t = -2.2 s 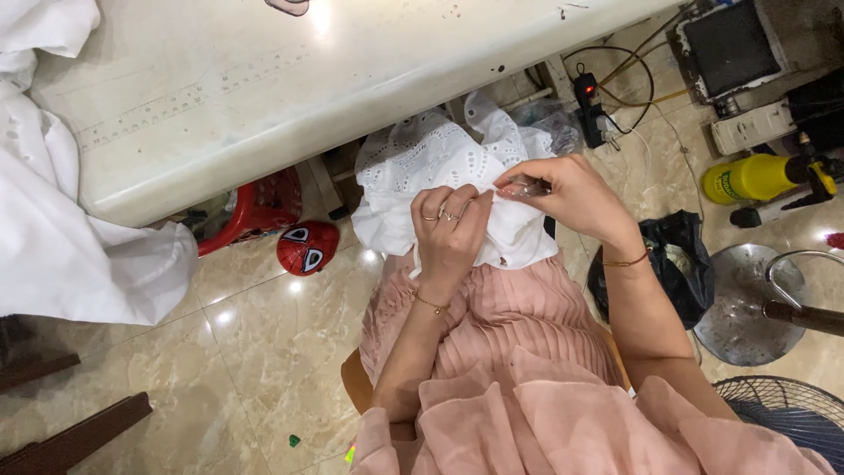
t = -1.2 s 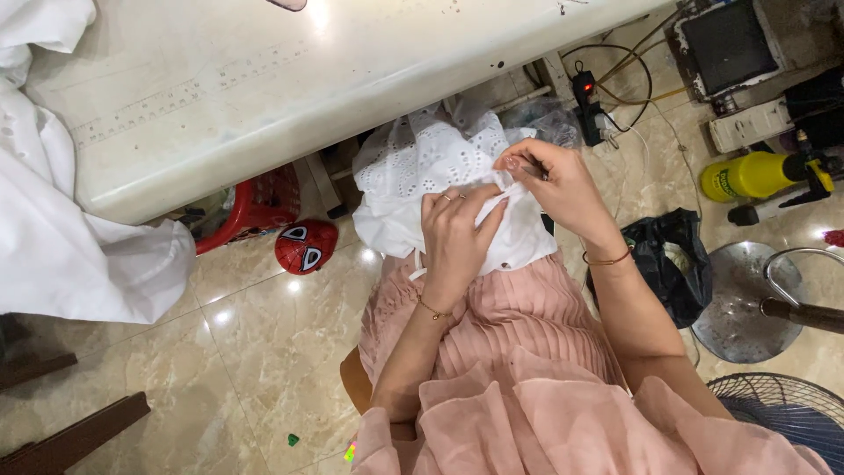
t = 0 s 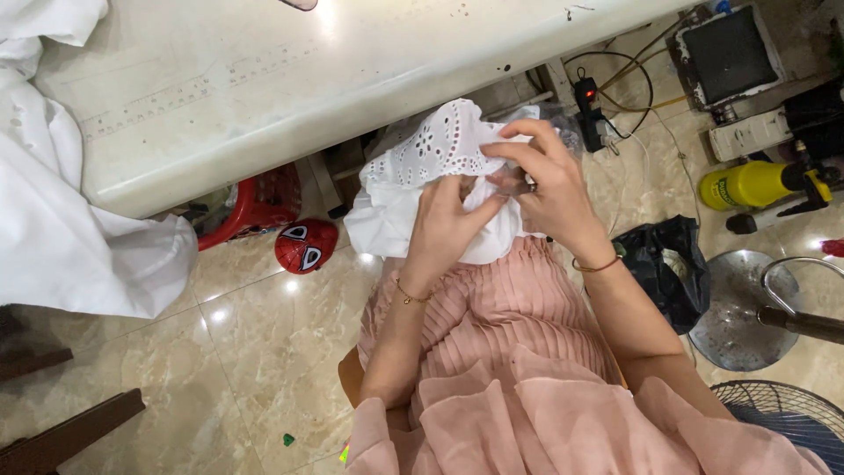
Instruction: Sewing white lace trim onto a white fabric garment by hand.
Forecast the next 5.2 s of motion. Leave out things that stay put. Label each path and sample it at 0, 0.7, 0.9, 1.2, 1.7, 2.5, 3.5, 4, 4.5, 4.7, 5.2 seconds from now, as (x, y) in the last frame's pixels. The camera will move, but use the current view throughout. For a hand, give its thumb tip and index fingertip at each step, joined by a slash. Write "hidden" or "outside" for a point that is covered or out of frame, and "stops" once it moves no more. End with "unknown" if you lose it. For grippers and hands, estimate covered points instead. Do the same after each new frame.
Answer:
white garment with eyelet lace trim: (446, 182) (458, 191) (458, 191) (460, 188) (463, 186) (460, 186) (462, 186) (470, 186) (455, 188) stops
metal thread snips: (512, 182) (569, 156) (569, 155) (577, 156) (553, 188) (549, 201) (543, 188) (581, 175) (491, 196) (486, 195) (494, 195)
left hand: (501, 196)/(483, 176) (466, 180)/(466, 173) (465, 183)/(463, 179) (453, 179)/(455, 173) (470, 192)/(458, 183) (445, 198)/(457, 183) (492, 189)/(489, 182) (410, 182)/(422, 180) (442, 181)/(447, 176) (444, 183)/(448, 178) (451, 186)/(453, 183)
right hand: (501, 175)/(490, 151) (542, 143)/(546, 152) (539, 146)/(546, 155) (544, 149)/(550, 149) (532, 181)/(543, 173) (546, 188)/(520, 163) (516, 188)/(511, 169) (558, 174)/(554, 166) (482, 204)/(464, 169) (478, 203)/(465, 167) (484, 201)/(472, 172)

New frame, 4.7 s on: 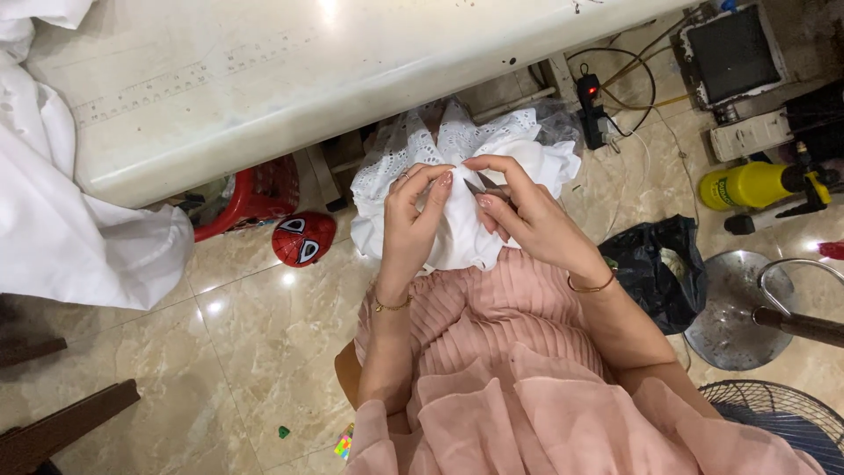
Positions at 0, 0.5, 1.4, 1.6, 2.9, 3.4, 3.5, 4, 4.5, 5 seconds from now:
metal thread snips: (491, 193) (498, 192) (520, 188) (523, 196) (521, 187) (509, 183) (533, 185) (556, 144) (551, 167) (515, 192)
left hand: (448, 179)/(452, 174) (456, 183)/(457, 179) (472, 187)/(475, 183) (478, 189)/(479, 183) (460, 178)/(467, 175) (461, 179)/(468, 175) (461, 180)/(467, 175) (457, 210)/(444, 197) (464, 190)/(458, 187) (451, 193)/(444, 192)
right hand: (482, 201)/(470, 163) (488, 198)/(476, 168) (488, 188)/(499, 176) (491, 185)/(504, 186) (502, 194)/(518, 176) (491, 185)/(505, 174) (510, 175)/(512, 171) (529, 138)/(534, 136) (526, 158)/(542, 124) (497, 195)/(497, 145)

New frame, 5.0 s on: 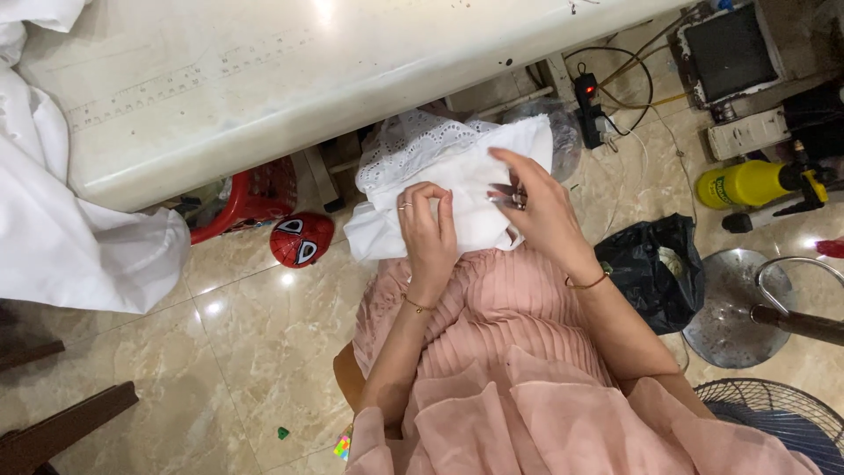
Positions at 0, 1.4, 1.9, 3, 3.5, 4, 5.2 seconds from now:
white garment with eyelet lace trim: (455, 182) (475, 186) (471, 189) (469, 179) (481, 175) (512, 158) (493, 164)
metal thread snips: (510, 195) (586, 184) (557, 179) (564, 162) (568, 156) (630, 181) (552, 185)
left hand: (447, 196)/(441, 196) (479, 199)/(491, 201) (474, 198)/(481, 188) (496, 192)/(494, 175) (503, 175)/(500, 156) (534, 161)/(529, 142) (512, 176)/(515, 166)
right hand: (493, 198)/(492, 149) (549, 177)/(544, 181) (530, 169)/(516, 159) (518, 157)/(525, 150) (534, 154)/(535, 123) (628, 175)/(616, 141) (540, 191)/(535, 143)

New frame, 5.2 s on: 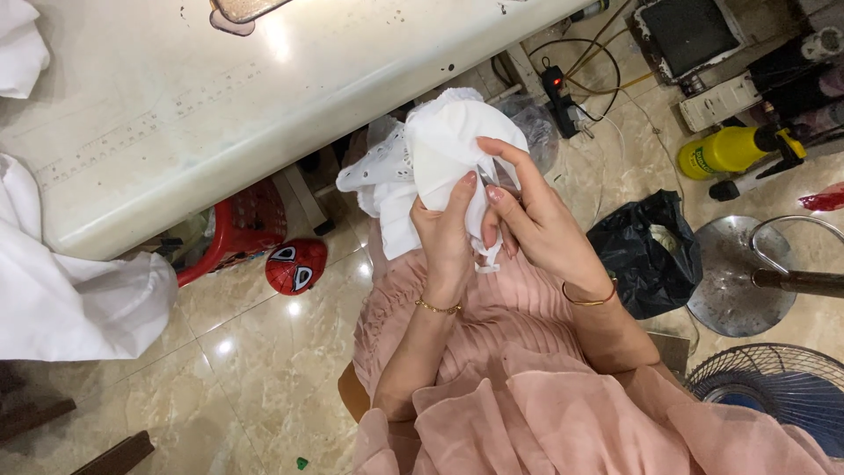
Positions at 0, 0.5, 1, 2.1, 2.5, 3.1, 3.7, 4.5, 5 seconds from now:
white garment with eyelet lace trim: (446, 169) (444, 169) (442, 169) (447, 177) (451, 176) (435, 180) (432, 183) (432, 185) (424, 184)
metal thread snips: (502, 182) (501, 181) (496, 179) (526, 139) (537, 125) (518, 159) (524, 149) (534, 179) (502, 161)
left hand: (468, 178)/(470, 167) (469, 179)/(470, 169) (469, 181)/(467, 168) (460, 189)/(424, 173) (496, 270)/(495, 267) (488, 195)/(481, 177) (462, 237)/(443, 209) (410, 227)/(399, 198) (409, 201)/(403, 179)
right hand: (491, 189)/(481, 143) (492, 191)/(482, 147) (489, 190)/(479, 144) (502, 148)/(510, 145) (508, 136)/(516, 141) (483, 168)/(489, 171) (503, 156)/(493, 163) (482, 206)/(503, 147) (452, 191)/(464, 147)

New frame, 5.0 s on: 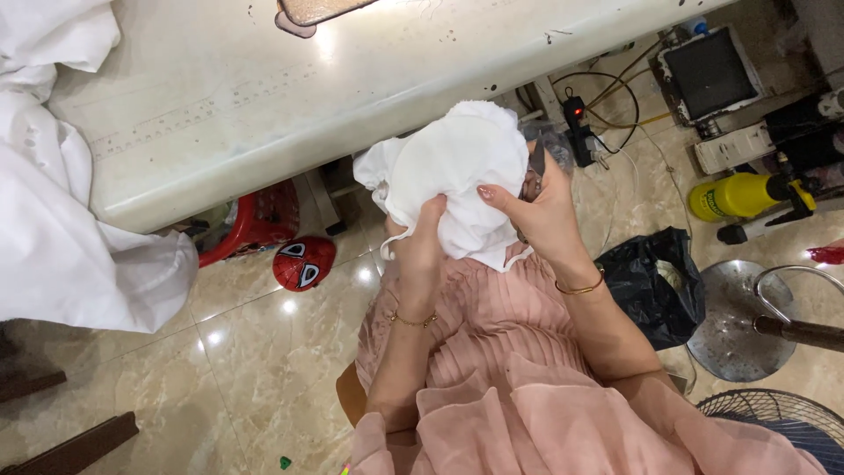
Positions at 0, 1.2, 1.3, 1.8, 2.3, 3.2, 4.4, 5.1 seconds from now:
metal thread snips: (534, 166) (511, 161) (510, 156) (533, 171) (520, 169) (552, 138) (537, 191) (502, 197)
left hand: (439, 197)/(434, 175) (467, 191)/(458, 167) (466, 191)/(455, 165) (471, 192)/(447, 163) (467, 211)/(442, 164) (495, 198)/(484, 172) (471, 194)/(454, 166) (469, 200)/(456, 174)
right hand: (483, 190)/(498, 150) (508, 164)/(478, 159) (504, 165)/(477, 157) (484, 178)/(498, 159) (471, 178)/(483, 146) (521, 145)/(518, 146) (538, 189)/(514, 159) (489, 206)/(473, 175)

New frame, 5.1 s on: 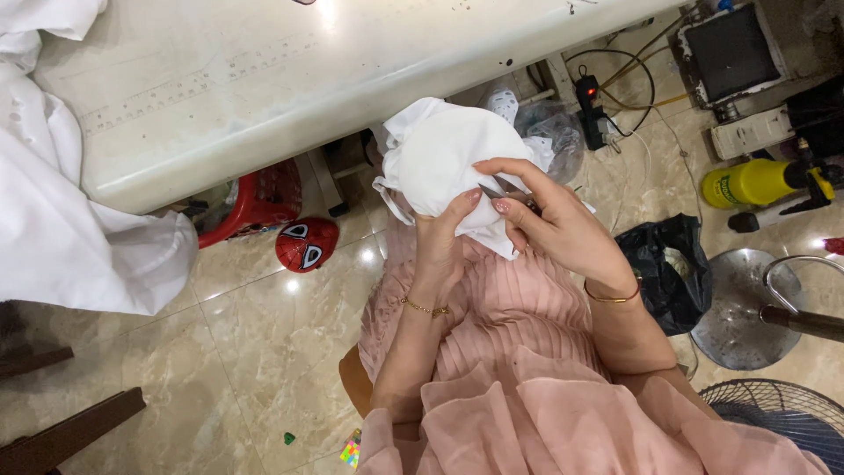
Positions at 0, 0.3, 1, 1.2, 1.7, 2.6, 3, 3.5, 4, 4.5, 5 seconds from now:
metal thread snips: (509, 195) (507, 194) (535, 167) (524, 161) (555, 127) (520, 151) (504, 156) (533, 156) (516, 193) (504, 202) (514, 193)
right hand: (496, 205)/(480, 172) (495, 205)/(480, 172) (482, 181)/(486, 119) (475, 183)/(473, 133) (515, 122)/(517, 110) (481, 171)/(490, 162) (476, 168)/(486, 169) (523, 162)/(507, 148) (514, 205)/(493, 172) (495, 214)/(480, 177) (505, 203)/(493, 167)

